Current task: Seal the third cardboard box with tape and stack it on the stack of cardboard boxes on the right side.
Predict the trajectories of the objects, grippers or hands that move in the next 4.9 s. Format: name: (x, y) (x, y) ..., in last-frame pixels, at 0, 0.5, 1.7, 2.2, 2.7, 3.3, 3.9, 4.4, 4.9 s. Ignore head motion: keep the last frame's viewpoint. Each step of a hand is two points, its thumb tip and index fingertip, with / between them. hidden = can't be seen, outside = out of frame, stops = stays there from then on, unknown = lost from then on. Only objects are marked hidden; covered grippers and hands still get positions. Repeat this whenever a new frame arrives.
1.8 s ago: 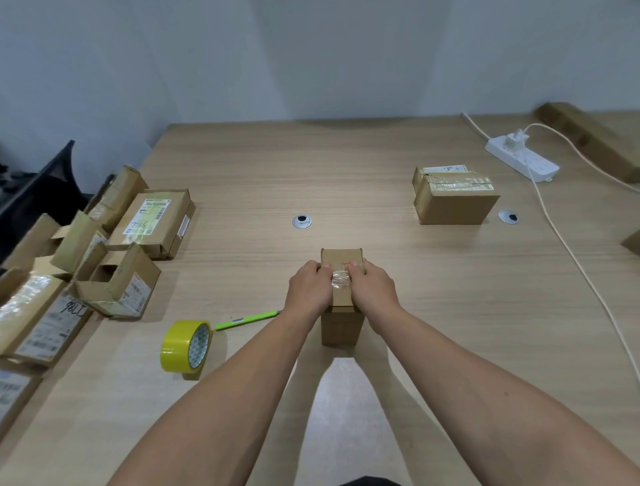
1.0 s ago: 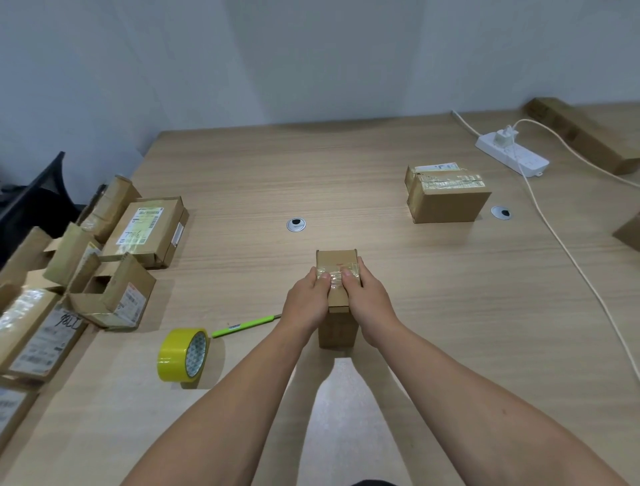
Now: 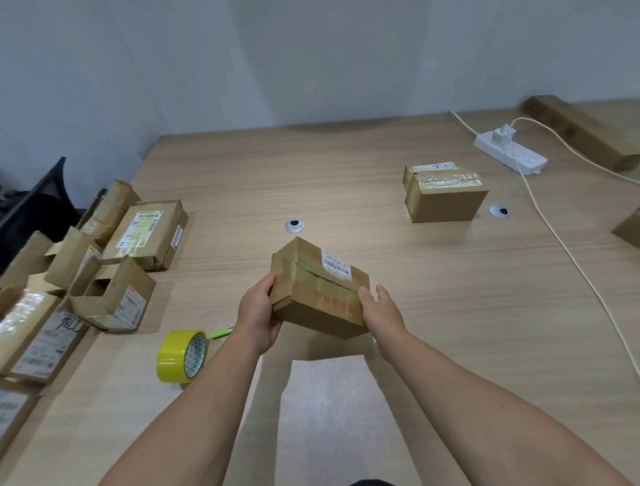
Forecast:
taped cardboard box with barcode label and red print: (320, 289) (327, 309) (329, 323) stops
left hand: (277, 278)/(293, 276) (278, 309)/(283, 302) (317, 307)/(289, 319) (291, 312)/(293, 313) (291, 312)/(301, 320) (306, 322)/(300, 311) (289, 325)/(297, 314) (291, 324)/(300, 323) (295, 304)/(290, 316)
right hand: (363, 286)/(376, 283) (365, 292)/(369, 288) (332, 306)/(373, 304) (354, 303)/(370, 302) (368, 302)/(371, 299) (345, 315)/(374, 299) (373, 311)/(379, 300) (375, 306)/(365, 316) (357, 302)/(373, 313)

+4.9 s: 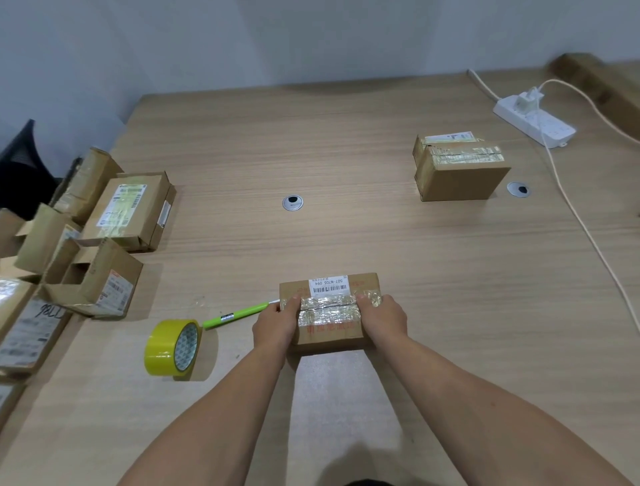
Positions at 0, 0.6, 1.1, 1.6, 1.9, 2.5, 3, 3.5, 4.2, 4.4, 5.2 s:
taped cardboard box with barcode label and red print: (329, 313) (329, 314) (328, 313) (330, 314) (329, 314) (331, 316) (329, 295) (340, 284) (339, 293) stops
left hand: (294, 294)/(288, 304) (312, 296)/(292, 309) (318, 300)/(289, 308) (308, 304)/(294, 305) (294, 307)/(292, 302) (282, 305)/(293, 305) (283, 304)/(296, 307) (306, 269)/(310, 261) (325, 260)/(326, 268) (326, 248)/(330, 267) (325, 266)/(339, 266)
right hand: (361, 292)/(377, 301) (335, 296)/(379, 298) (329, 302)/(377, 289) (346, 299)/(385, 280) (357, 300)/(378, 282) (385, 292)/(382, 281) (376, 272)/(361, 278) (364, 251)/(361, 250) (344, 254)/(342, 252) (343, 248)/(347, 252) (341, 268)/(336, 254)

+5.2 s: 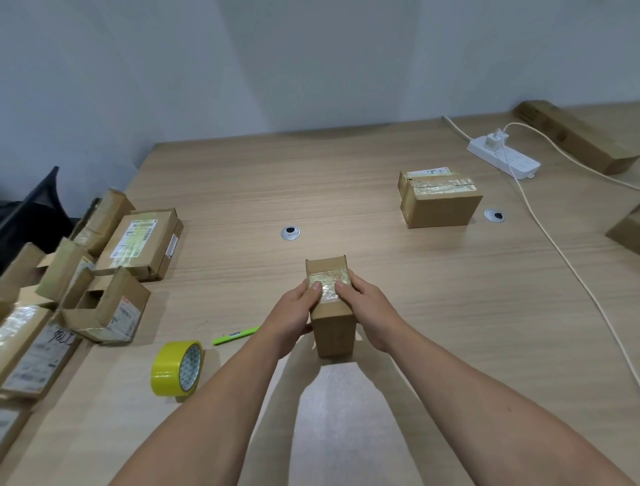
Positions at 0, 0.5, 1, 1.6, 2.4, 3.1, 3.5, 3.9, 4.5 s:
taped cardboard box with barcode label and red print: (331, 306) (332, 306) (326, 323) (325, 336) (324, 339) (325, 342) (324, 338) (321, 336) (324, 344)
left hand: (320, 283)/(332, 283) (318, 287)/(328, 284) (287, 307)/(300, 303) (310, 317)/(287, 322) (281, 331)/(278, 324) (275, 349)/(288, 329) (268, 336)/(282, 321) (264, 328)/(275, 319) (265, 322)/(277, 327)
right hand: (333, 284)/(329, 273) (343, 280)/(330, 268) (358, 299)/(375, 309) (331, 322)/(369, 322) (359, 319)/(370, 317) (382, 327)/(367, 335) (376, 315)/(363, 323) (380, 306)/(359, 317) (382, 309)/(373, 325)

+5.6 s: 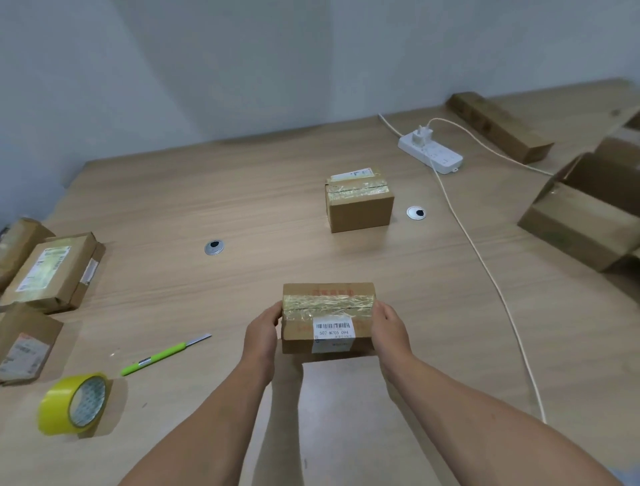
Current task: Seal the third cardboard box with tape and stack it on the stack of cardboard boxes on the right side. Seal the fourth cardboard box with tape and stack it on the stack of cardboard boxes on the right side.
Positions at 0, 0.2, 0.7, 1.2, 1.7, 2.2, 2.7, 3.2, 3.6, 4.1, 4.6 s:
taped cardboard box with barcode label and red print: (328, 318) (349, 303) (365, 261) (362, 245) (362, 237) (369, 234) stops
left hand: (285, 305)/(297, 304) (309, 289)/(322, 288) (338, 253)/(350, 253) (337, 229)/(336, 233) (342, 221)/(338, 225) (332, 234)/(322, 235) (291, 306)/(281, 314) (188, 383)/(188, 391) (76, 449)/(85, 455) (21, 466)/(39, 457) outside
right hand: (377, 301)/(368, 298) (398, 289)/(387, 286) (413, 240)/(410, 238) (407, 223)/(405, 222) (407, 214)/(406, 212) (416, 240)/(418, 246) (342, 293)/(339, 307) (246, 343)/(248, 354) (153, 394)/(154, 411) (102, 400)/(103, 418) (54, 372)/(42, 385)

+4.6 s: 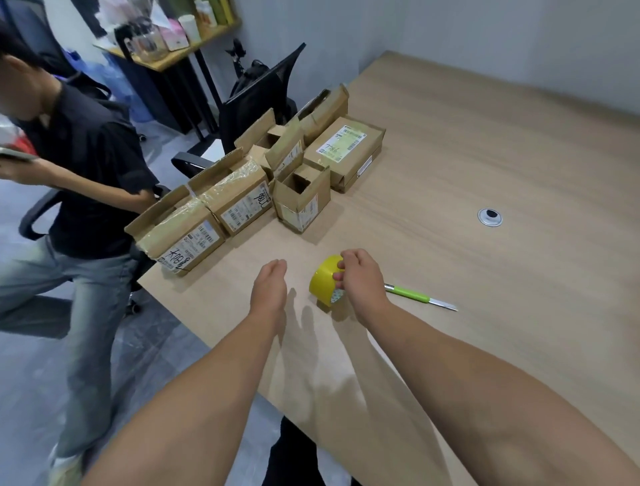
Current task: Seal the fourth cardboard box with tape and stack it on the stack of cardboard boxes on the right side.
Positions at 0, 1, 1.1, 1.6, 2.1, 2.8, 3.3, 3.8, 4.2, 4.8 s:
small open cardboard box: (302, 196) (303, 191) (304, 191) (349, 182) (448, 239) (489, 350) (484, 346) (480, 343) (480, 346) (488, 341)
left hand: (280, 263)/(280, 262) (272, 187)/(281, 195) (275, 190)/(282, 195) (316, 184)/(328, 191) (413, 229)/(423, 240) (457, 333)/(460, 335) (460, 330)/(438, 318) (454, 315)/(445, 303) (443, 298)/(452, 305) (440, 296)/(447, 299)
right hand: (347, 253)/(337, 259) (319, 203)/(312, 211) (316, 200)/(309, 208) (366, 197)/(351, 201) (474, 257)/(449, 259) (536, 362)/(499, 353) (558, 334)/(517, 331) (543, 350)/(512, 348) (540, 358)/(505, 350) (547, 349)/(523, 340)

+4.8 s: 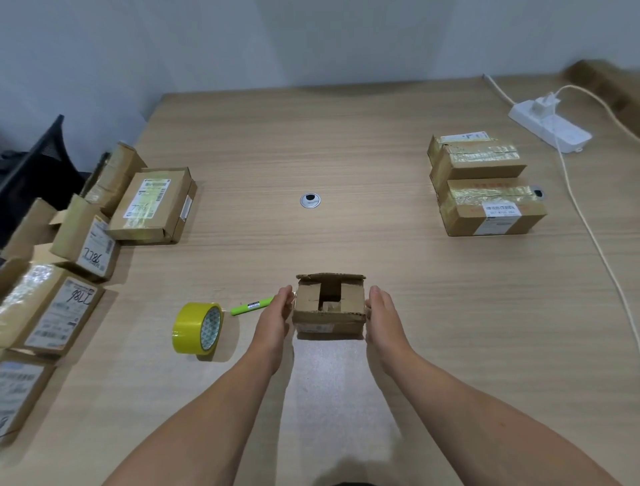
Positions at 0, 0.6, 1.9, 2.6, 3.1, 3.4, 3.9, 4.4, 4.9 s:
yellow tape roll: (197, 329) (197, 329) (202, 325) (205, 320) (220, 316) (228, 324) (256, 310) (262, 315) (249, 315)
left hand: (286, 290)/(297, 287) (225, 279)/(230, 270) (184, 308)/(174, 325) (188, 313)/(185, 342) (211, 303)/(198, 332) (218, 306)/(223, 286) (270, 275)/(273, 281) (273, 273)/(280, 276) (268, 263)/(267, 285)
right hand: (370, 284)/(361, 285) (353, 244)/(340, 243) (214, 299)/(206, 314) (236, 263)/(232, 269) (266, 243)/(258, 247) (248, 226)/(249, 234) (303, 232)/(311, 225) (286, 226)/(297, 210) (284, 227)/(287, 200)

